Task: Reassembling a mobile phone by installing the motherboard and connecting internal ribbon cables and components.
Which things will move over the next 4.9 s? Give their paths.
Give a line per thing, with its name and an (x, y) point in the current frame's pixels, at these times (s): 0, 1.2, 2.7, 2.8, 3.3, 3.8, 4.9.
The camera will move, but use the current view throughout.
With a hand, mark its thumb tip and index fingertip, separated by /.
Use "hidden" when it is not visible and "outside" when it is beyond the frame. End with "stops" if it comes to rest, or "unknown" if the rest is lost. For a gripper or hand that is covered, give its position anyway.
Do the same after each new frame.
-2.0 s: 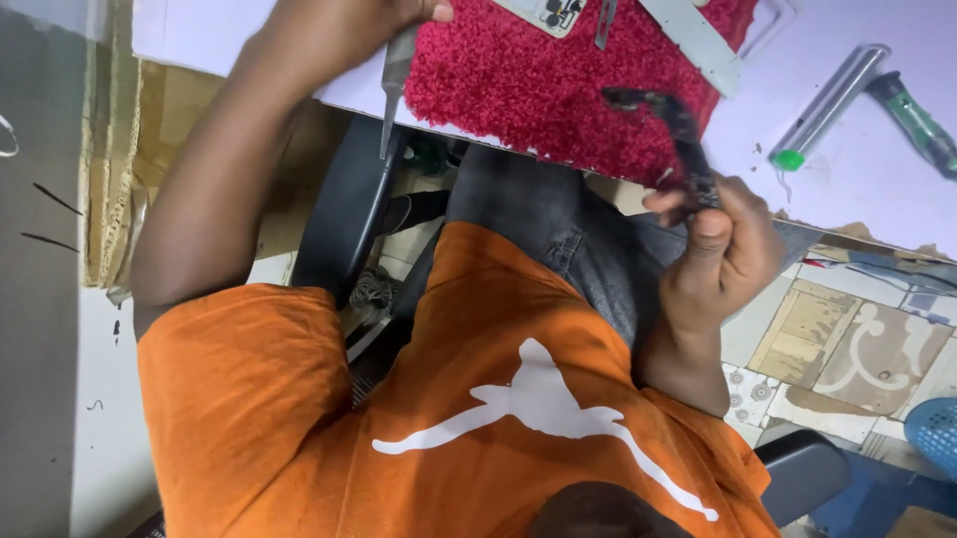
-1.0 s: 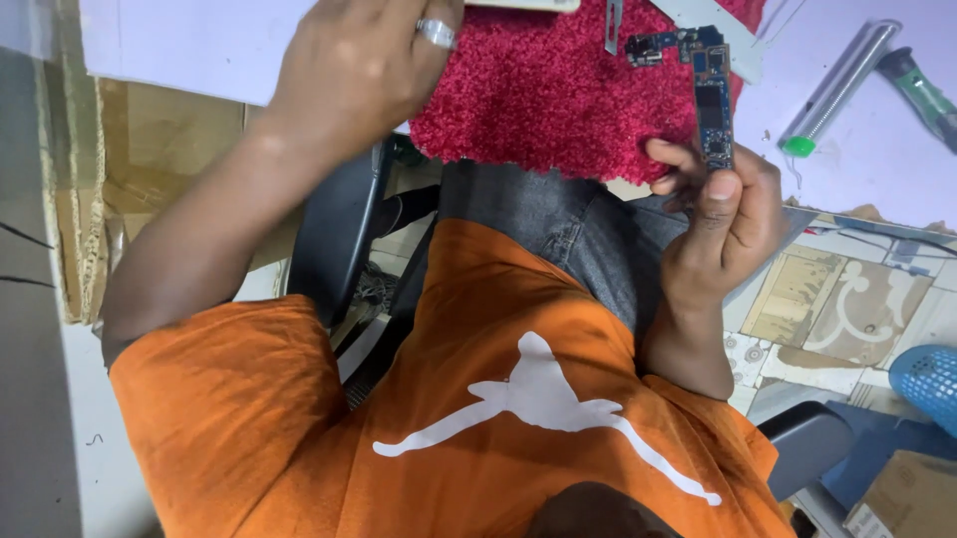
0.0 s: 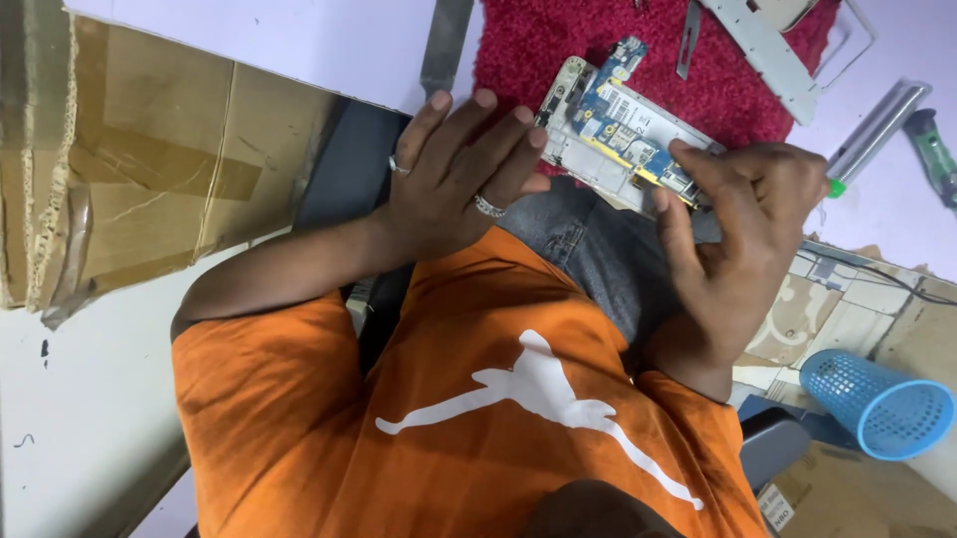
blue phone motherboard: (630, 145) (668, 153) (730, 70) (724, 74) (753, 143) (623, 194) (607, 170)
left hand: (556, 182)/(541, 139) (566, 177)/(564, 140) (560, 175)/(568, 149) (562, 172)/(570, 154) (557, 180)/(562, 173) (550, 183)/(557, 170) (556, 176)/(553, 162)
right hand: (661, 187)/(683, 145) (695, 192)/(715, 157) (647, 159)/(767, 58) (644, 157)/(754, 56) (761, 203)/(809, 148) (665, 233)/(671, 224) (646, 202)/(654, 187)

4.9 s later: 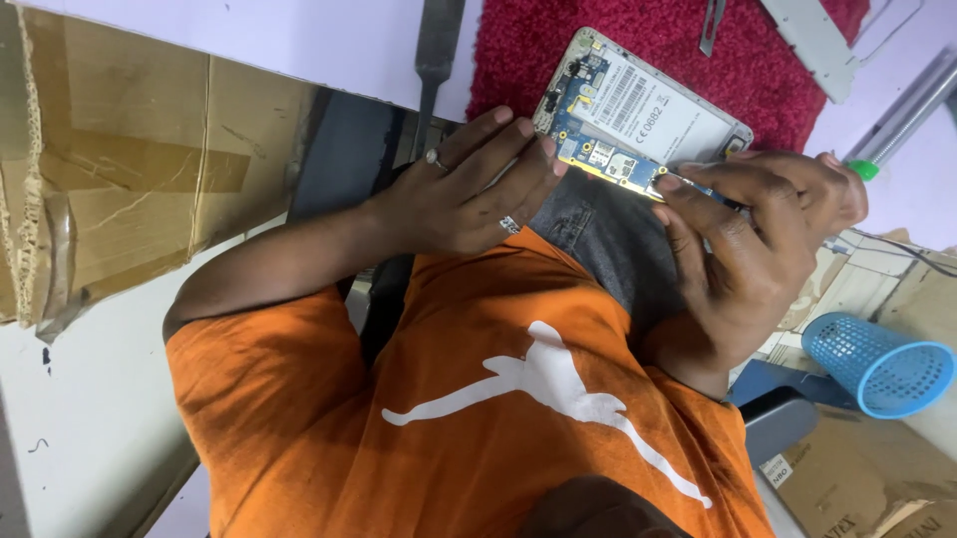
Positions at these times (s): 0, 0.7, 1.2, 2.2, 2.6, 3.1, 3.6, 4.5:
blue phone motherboard: (618, 164) (653, 166) (820, 261) (598, 235) (579, 235) (534, 317) (522, 320) (557, 277)
open phone chassis with white battery label: (643, 123) (638, 129) (634, 131) (645, 145) stops
left hand: (561, 167)/(558, 155) (560, 173)/(562, 164) (556, 173)/(555, 162) (585, 263)/(574, 273) (570, 261)/(563, 259) (547, 327)/(531, 313) (534, 336)/(529, 320) (533, 229)/(584, 272)
right hand: (660, 200)/(668, 182) (690, 209)/(709, 202) (918, 268)/(907, 275) (589, 225)/(712, 203) (540, 281)/(603, 237) (551, 310)/(567, 310) (529, 315)/(537, 315) (604, 336)/(671, 268)

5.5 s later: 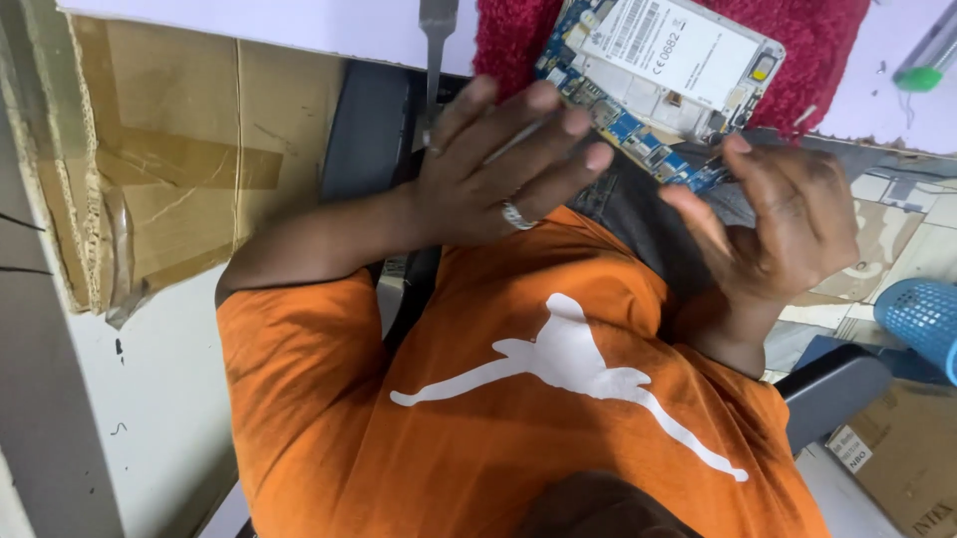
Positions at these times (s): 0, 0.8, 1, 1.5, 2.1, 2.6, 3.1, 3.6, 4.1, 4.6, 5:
blue phone motherboard: (630, 131) (660, 82) (663, 84) (654, 96) (648, 102) (638, 112) (641, 112) (647, 103) (642, 106) stops
left hand: (598, 146)/(600, 150) (551, 138)/(549, 101) (550, 138)/(551, 101) (560, 133)/(559, 97) (598, 158)/(598, 71) (590, 132)/(602, 74) (592, 127)/(604, 72) (592, 101)/(606, 69) (583, 101)/(602, 74) (600, 125)/(603, 70) (598, 123)/(610, 66)
right hand: (663, 181)/(736, 141) (709, 134)/(781, 70) (718, 145)/(785, 68) (713, 147)/(761, 69) (696, 155)/(766, 55) (682, 181)/(741, 109) (692, 165)/(744, 100) (713, 142)/(757, 74) (676, 180)/(756, 81) (707, 155)/(770, 86) (707, 141)/(758, 87)

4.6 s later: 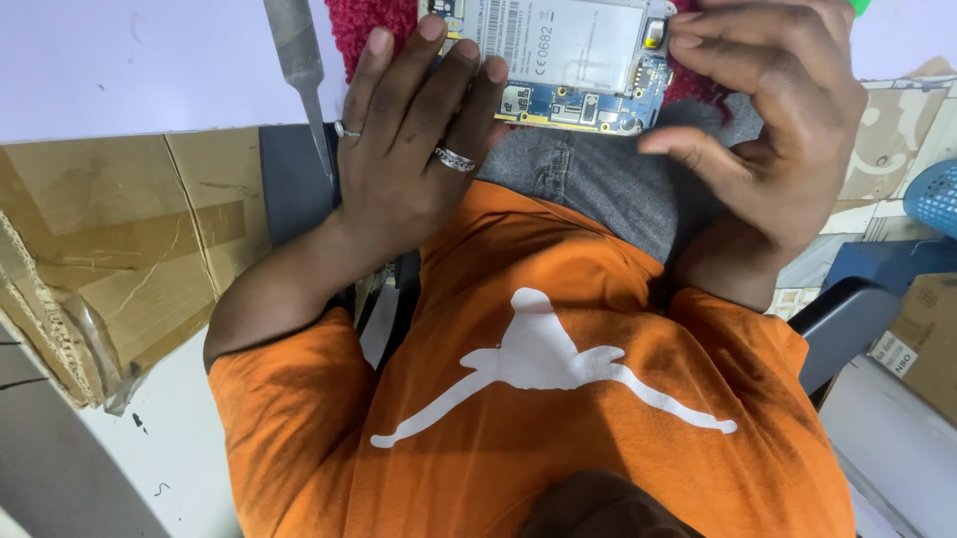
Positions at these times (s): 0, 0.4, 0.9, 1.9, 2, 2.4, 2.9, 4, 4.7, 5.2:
blue phone motherboard: (541, 105) (543, 101) (556, 83) (530, 193) (538, 202) (538, 209) (533, 218) (539, 166) (548, 147) (563, 131)
open phone chassis with white battery label: (547, 57) (547, 57) (547, 57) (566, 167) (573, 179) (572, 190) (566, 197) (569, 185) (567, 184) (553, 181)
left hand: (513, 127)/(498, 70) (511, 125)/(505, 63) (476, 169)/(449, 135) (545, 166)/(537, 52) (557, 175)/(561, 78) (564, 176)/(574, 84) (561, 182)/(575, 87) (547, 182)/(569, 122) (541, 174)/(572, 113) (542, 152)/(562, 138)
right hand: (631, 140)/(684, 47) (625, 127)/(671, 52) (539, 160)/(607, 38) (612, 227)/(721, 90) (613, 193)/(685, 92) (594, 145)/(632, 111) (615, 156)/(635, 120) (615, 150)/(628, 126) (625, 142)/(645, 128) (622, 150)/(623, 109)

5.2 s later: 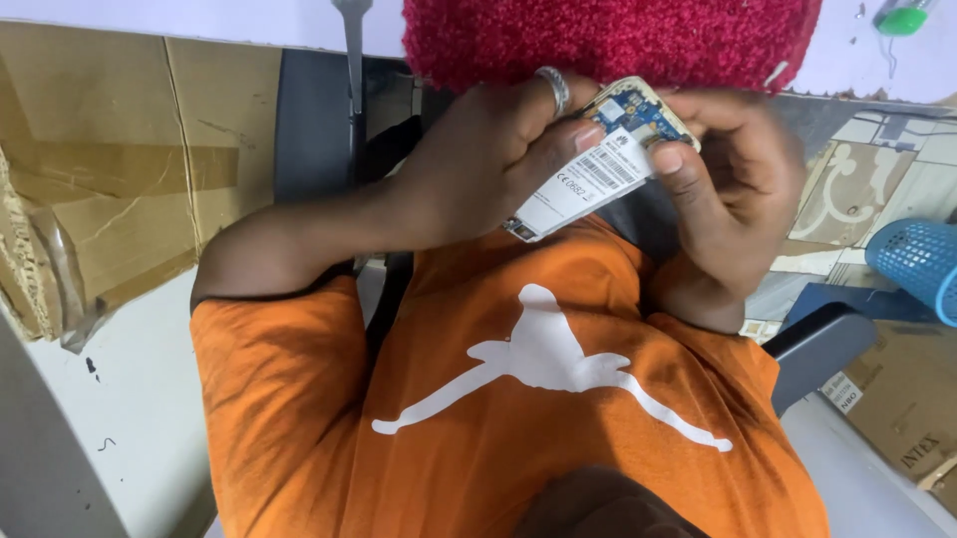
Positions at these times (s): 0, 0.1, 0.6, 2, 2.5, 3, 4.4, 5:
blue phone motherboard: (610, 117) (563, 169) (680, 71) (647, 53) stops
open phone chassis with white battery label: (594, 164) (604, 167) (705, 107) (579, 20) (587, 26) stops
curved metal tweezers: hidden hidden hidden hidden hidden hidden (793, 56) (787, 35)
left hand: (595, 130)/(606, 125) (603, 129)/(612, 124) (567, 127)/(611, 96) (596, 113)/(609, 95) (598, 106)/(589, 27) (606, 73)/(615, 25) (614, 52)/(624, 15) (602, 61)/(618, 27)
right hand: (664, 143)/(669, 105) (686, 130)/(699, 85) (884, 30)/outside (708, 19)/(670, 31) unknown

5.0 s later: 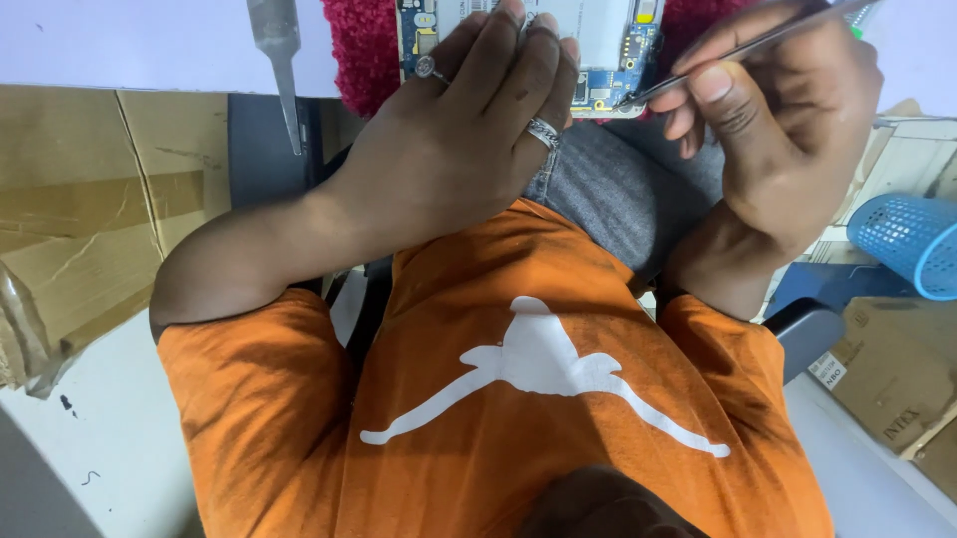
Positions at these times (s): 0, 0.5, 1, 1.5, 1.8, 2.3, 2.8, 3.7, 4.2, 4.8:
curved metal tweezers: (743, 51) (742, 53) (766, 66) (767, 63) (802, 147) (756, 163) (711, 182) (709, 178) (717, 175) (697, 211)
left hand: (555, 82)/(568, 47) (557, 92)/(567, 49) (558, 98)/(572, 51) (547, 88)/(573, 57) (584, 117)/(581, 60) (583, 134)/(577, 53) (572, 93)/(576, 54) (571, 103)/(601, 82) (564, 104)/(600, 83) (586, 95)/(595, 78)
right hand: (705, 58)/(695, 58) (708, 60)/(695, 55) (706, 79)/(689, 69) (759, 62)/(740, 57) (767, 136)/(775, 119) (727, 149)/(739, 140) (686, 156)/(687, 157) (686, 153)/(682, 148) (708, 153)/(700, 152) (673, 191)/(680, 186)

